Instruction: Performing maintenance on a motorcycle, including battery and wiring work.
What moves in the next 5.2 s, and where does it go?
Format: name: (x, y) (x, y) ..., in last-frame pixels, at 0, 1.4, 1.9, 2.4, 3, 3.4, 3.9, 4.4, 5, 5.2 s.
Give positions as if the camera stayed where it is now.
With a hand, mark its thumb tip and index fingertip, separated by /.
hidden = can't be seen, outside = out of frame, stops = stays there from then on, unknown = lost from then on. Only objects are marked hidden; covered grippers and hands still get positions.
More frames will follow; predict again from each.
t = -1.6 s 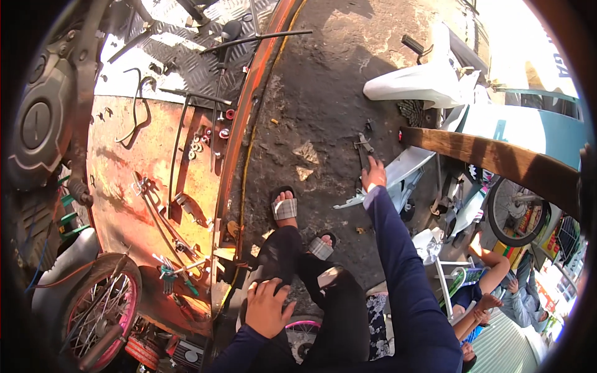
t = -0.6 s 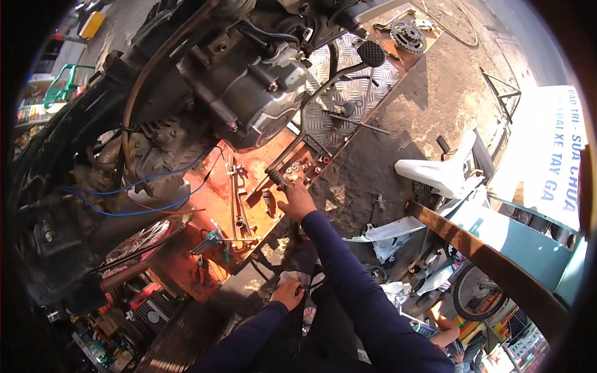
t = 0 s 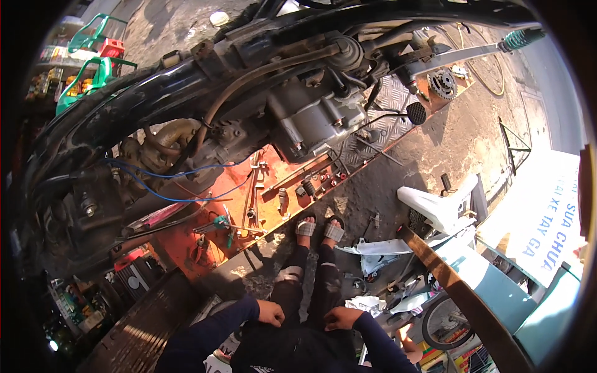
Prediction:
blue wires with orange lead: (168, 186) (183, 87) (209, 103) (191, 117) (288, 162) (206, 168) (264, 125) (240, 98) (235, 157) (217, 155)
left hand: (280, 321)/(279, 319) (139, 173)/(142, 140) (148, 128)/(171, 122) (182, 120)/(198, 122) (241, 184)/(236, 165) (283, 185)/(285, 155) (219, 161)/(220, 136) (195, 144)/(190, 117) (200, 182)/(196, 167) (184, 178)/(176, 167)
right hand: (329, 322)/(330, 314) (229, 59)/(230, 48) (238, 133)/(218, 101) (232, 128)/(239, 117) (361, 153)/(357, 141) (324, 159)/(318, 146) (433, 83)/(426, 74) (411, 4)/outside (247, 132)/(241, 120) (247, 116)/(237, 96)

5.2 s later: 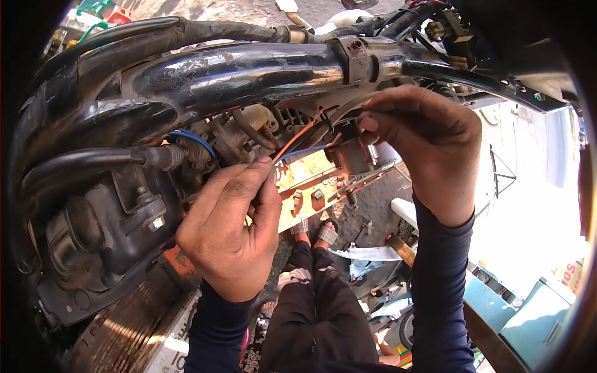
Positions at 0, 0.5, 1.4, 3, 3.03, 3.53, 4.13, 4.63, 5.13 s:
blue wires with orange lead: (287, 153) (290, 136) (291, 132) (297, 131) (298, 129) (204, 125) (200, 122) (307, 118) (288, 132)
left hand: (264, 177)/(263, 163) (277, 154)/(274, 146) (273, 152)/(273, 138) (287, 242)/(286, 232) (283, 242)/(278, 232) (309, 134)/(307, 120) (305, 123)/(303, 114) (281, 230)/(278, 206) (266, 167)/(248, 120)
right hand: (369, 128)/(367, 106) (345, 126)/(322, 95) (361, 90)/(350, 76) (483, 49)/(489, 39) (491, 51)/(498, 42) (406, 84)/(399, 73) (379, 92)/(362, 80) (459, 94)/(432, 76) (443, 95)/(438, 66)

